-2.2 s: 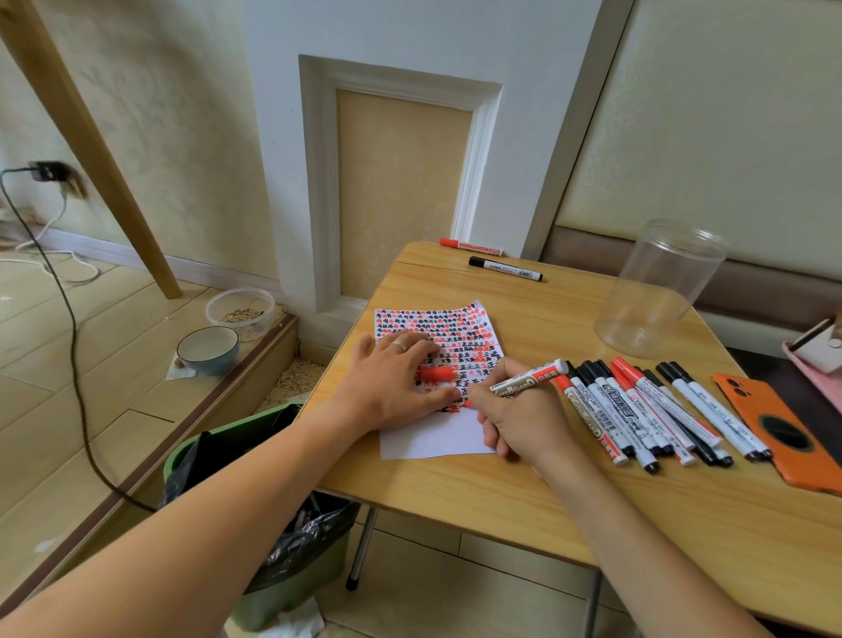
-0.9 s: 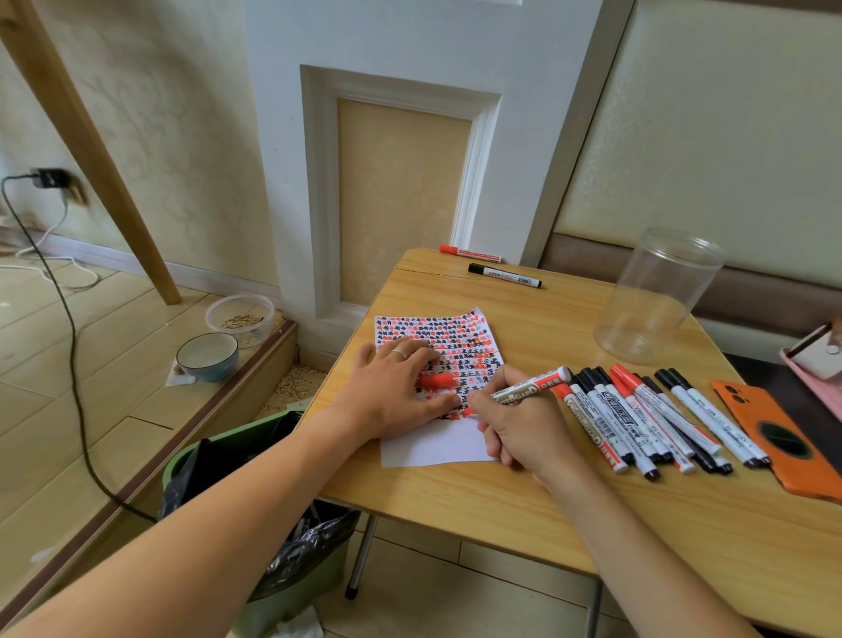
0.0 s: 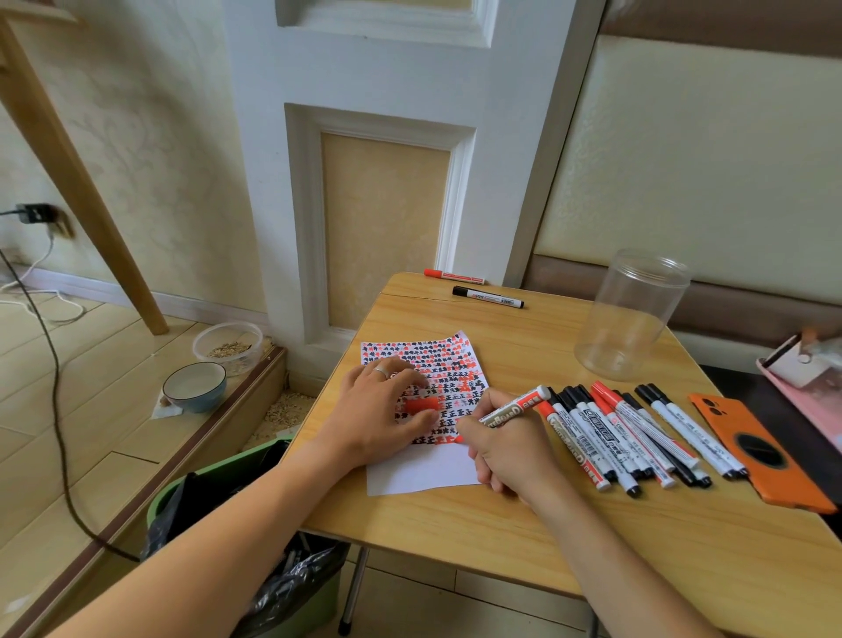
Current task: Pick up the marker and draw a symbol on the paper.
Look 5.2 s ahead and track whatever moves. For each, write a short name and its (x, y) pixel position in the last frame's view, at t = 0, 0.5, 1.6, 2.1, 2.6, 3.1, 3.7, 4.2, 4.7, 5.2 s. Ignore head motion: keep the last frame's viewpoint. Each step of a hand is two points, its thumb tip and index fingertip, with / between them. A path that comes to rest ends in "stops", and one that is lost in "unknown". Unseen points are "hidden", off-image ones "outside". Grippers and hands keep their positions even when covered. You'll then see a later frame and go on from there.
red whiteboard marker: (507, 412) (513, 407) (441, 403) (446, 409) (448, 411) (515, 406) (543, 419) (556, 438) stops
red marker cap: (422, 405) (435, 415) (403, 393) (411, 400) (411, 402) (498, 385) (530, 403) stops
left hand: (436, 409)/(430, 384) (441, 420)/(445, 410) (424, 400)/(427, 395) (450, 410)/(445, 406) (448, 407)/(441, 407) (400, 380)/(409, 366) (409, 389)/(417, 374) (422, 374)/(419, 354) (416, 359)/(411, 343) (414, 359)/(411, 341)
right hand: (461, 420)/(475, 428) (462, 399)/(475, 416) (446, 419)/(444, 407) (454, 415)/(455, 407) (455, 417)/(452, 410) (521, 419)/(519, 405) (536, 423)/(545, 419) (461, 428)/(458, 421) (483, 312)/(477, 314) (478, 297)/(480, 287)

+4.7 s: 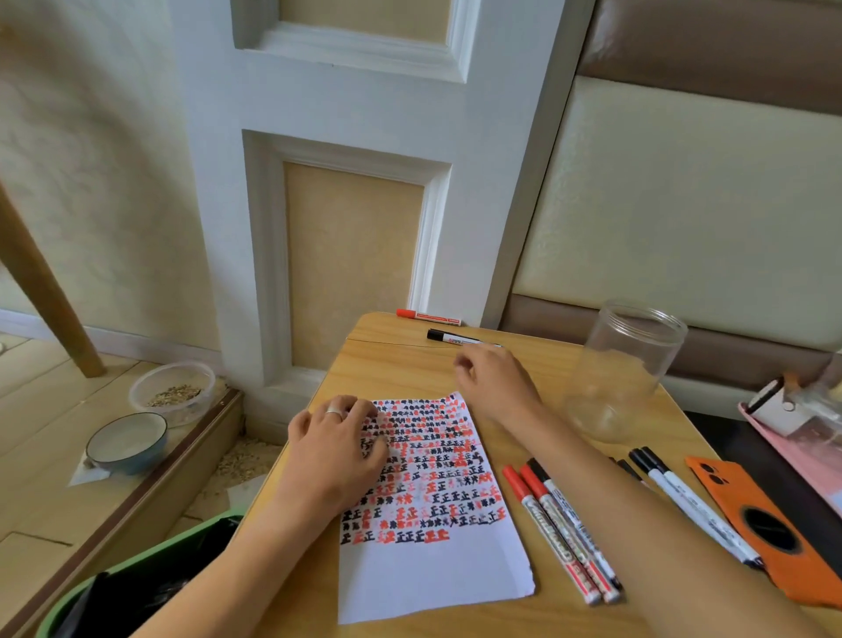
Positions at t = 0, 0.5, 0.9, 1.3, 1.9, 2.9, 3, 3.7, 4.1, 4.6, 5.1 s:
black-capped white marker: (460, 341) (454, 340) (434, 378) (438, 385) (445, 522) (477, 511) (490, 491) (517, 494) (523, 514) stops
slim black marker: hidden hidden (423, 371) (419, 379) (439, 389) stops
black marker cap: (435, 334) (434, 335) (406, 376) (408, 386) hidden hidden (393, 478) (390, 488) stops
left hand: (384, 427)/(379, 404) (382, 427)/(379, 402) (387, 430)/(383, 404) (388, 420)/(380, 395) (439, 499)/(410, 533) (423, 478)/(407, 493) (409, 481)/(408, 480) (414, 492)/(408, 453) (427, 512)/(407, 456) stops
right hand: (461, 365)/(454, 366) (455, 343)/(457, 330) (440, 380)/(427, 371) (445, 385)/(438, 381) (430, 530)/(441, 524) (479, 508)/(469, 510) (489, 505)/(470, 483) (463, 497)/(465, 506) (466, 523)/(480, 527) (466, 519)/(478, 521) (464, 524)/(481, 533)

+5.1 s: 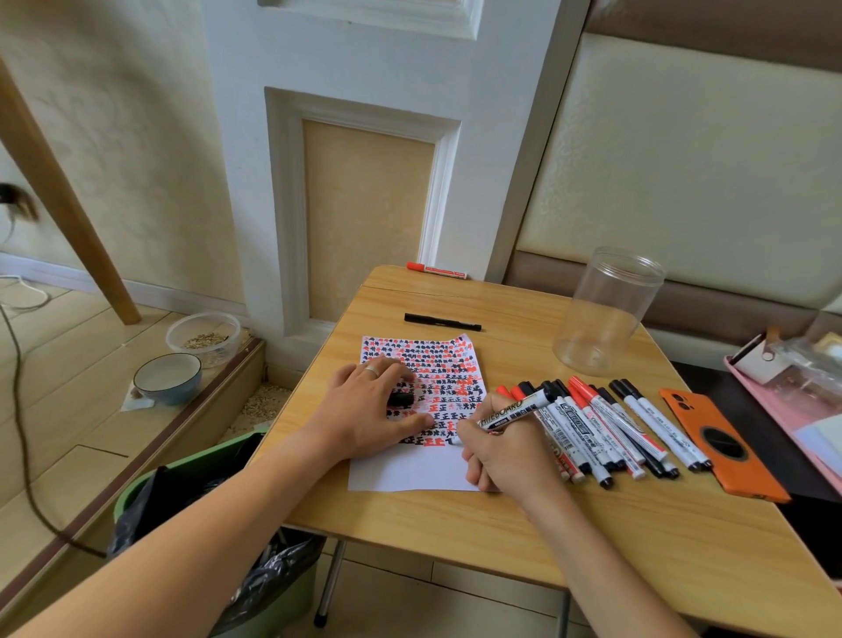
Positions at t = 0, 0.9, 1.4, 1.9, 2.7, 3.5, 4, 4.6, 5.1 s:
black-capped white marker: (507, 416) (505, 416) (507, 414) (508, 408) (496, 408) (452, 399) (454, 410) (459, 409) (560, 406)
black marker cap: (400, 399) (400, 399) (400, 399) (425, 405) (430, 411) (401, 389) (399, 382) (411, 386) (540, 377)
left hand: (432, 413)/(415, 377) (432, 414)/(414, 377) (431, 412)/(414, 382) (431, 413)/(438, 402) (445, 417)/(442, 408) (421, 393)/(419, 395) (437, 389)/(425, 389) (442, 383)/(434, 379) (401, 387)/(400, 365)
right hand: (460, 422)/(474, 429) (460, 424)/(471, 430) (462, 423)/(472, 427) (462, 400)/(468, 412) (488, 390)/(482, 405) (485, 391)/(484, 406) (451, 410)/(459, 411) (460, 415)/(458, 400) (553, 408)/(568, 402)

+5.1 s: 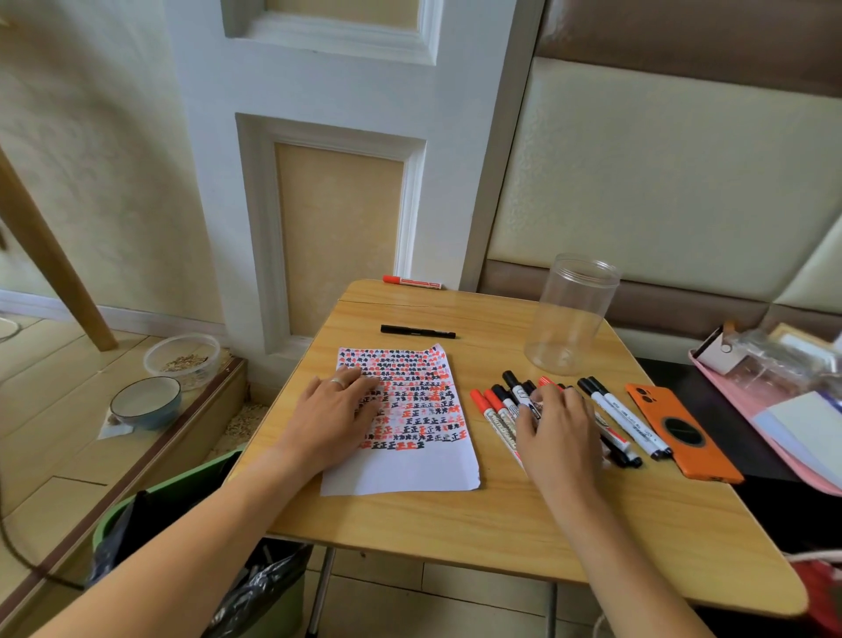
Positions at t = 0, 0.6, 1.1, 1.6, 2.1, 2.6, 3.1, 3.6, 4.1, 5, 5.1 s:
slim black marker: (418, 332) (418, 332) (418, 332) (408, 334) (392, 377) (424, 416) (425, 419) (461, 392) (485, 397) (482, 417) (481, 417)
slim black marker cap: (393, 329) (393, 329) (393, 329) (393, 333) (370, 373) (371, 381) (371, 388) (371, 395) stops
left hand: (377, 396)/(377, 375) (378, 392)/(373, 368) (371, 380)/(372, 365) (370, 379)/(371, 363) (370, 375)/(374, 353) (406, 405)/(395, 424) (405, 407)/(396, 425) (377, 401)/(378, 390) (387, 405)/(388, 373) (398, 417)/(383, 375) (398, 418)/(383, 375)
right hand: (523, 407)/(537, 401) (493, 420)/(502, 399) (423, 330)/(416, 330) (406, 330)/(403, 326) (391, 376)/(391, 372) (419, 419)/(425, 414) (413, 423)/(429, 421) (458, 399)/(449, 375) (451, 387)/(447, 393) (434, 423)/(448, 433) (434, 423)/(447, 432)

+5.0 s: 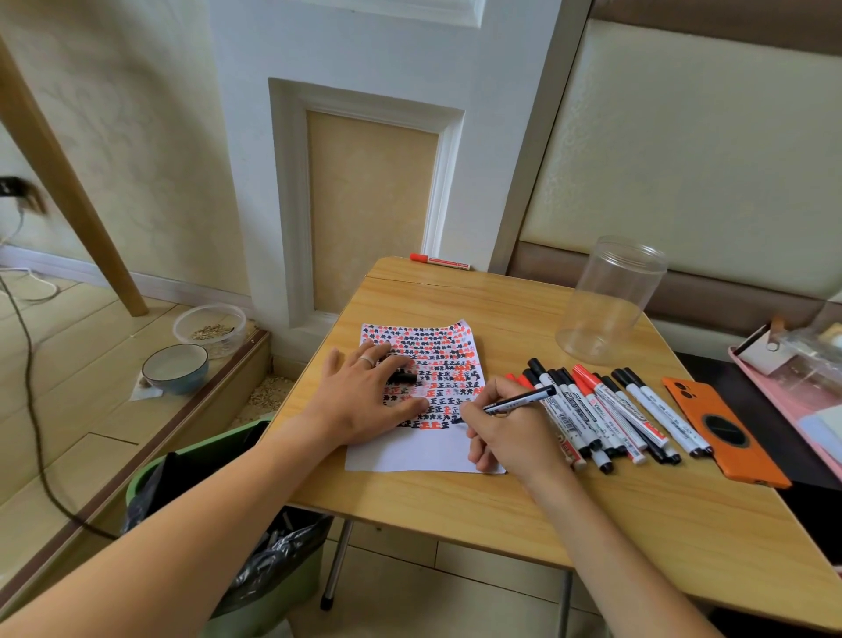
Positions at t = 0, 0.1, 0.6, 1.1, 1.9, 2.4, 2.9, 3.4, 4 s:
slim black marker: (513, 403) (512, 403) (512, 402) (512, 403) (508, 404) (511, 403) (505, 403) (473, 400) (453, 402)
slim black marker cap: (403, 378) (403, 377) (403, 378) (403, 378) (403, 378) (401, 379) (421, 395) (427, 394) (416, 391)
left hand: (427, 397)/(411, 354) (427, 397)/(411, 354) (425, 396)/(411, 355) (425, 395)/(411, 354) (425, 396)/(411, 354) (421, 387)/(411, 356) (428, 398)/(434, 389) (435, 394)/(445, 395) (439, 401)/(446, 398)
right hand: (463, 405)/(477, 416) (463, 405)/(476, 415) (464, 406)/(476, 415) (465, 408)/(475, 415) (462, 408)/(474, 416) (467, 411)/(477, 420) (459, 393)/(471, 400) (491, 386)/(462, 384) (450, 407)/(456, 403)

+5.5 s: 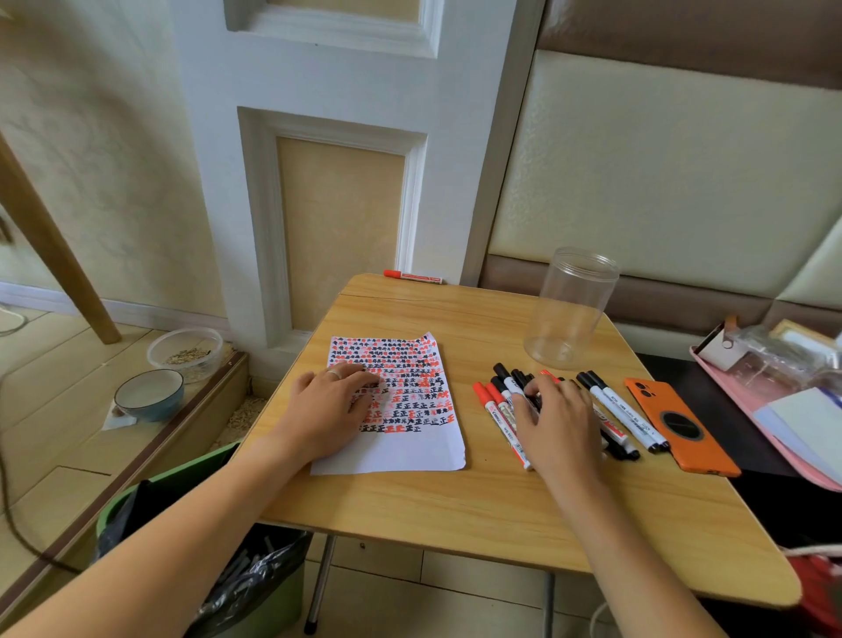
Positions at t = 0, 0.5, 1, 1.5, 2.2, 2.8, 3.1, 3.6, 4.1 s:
red-capped white marker: (414, 278) (414, 278) (414, 278) (414, 278) (413, 280) (398, 305) (410, 350) (395, 407) (465, 405)
red marker cap: (392, 274) (392, 274) (392, 274) (392, 274) (391, 277) (375, 299) (390, 350) (383, 364) (376, 378)
left hand: (369, 388)/(381, 370) (369, 392)/(380, 373) (364, 365)/(374, 346) (372, 323)/(376, 320) (372, 314)/(373, 314) (380, 299)/(375, 292) (393, 347)/(377, 363) (391, 395)/(374, 421) (396, 377)/(388, 375)
right hand: (518, 394)/(531, 400) (491, 413)/(495, 385) (457, 373)/(459, 357) (420, 298)/(418, 293) (419, 280)/(422, 276) (403, 306)/(410, 303) (406, 349)/(403, 344) (386, 416)/(392, 408) (460, 402)/(444, 372)

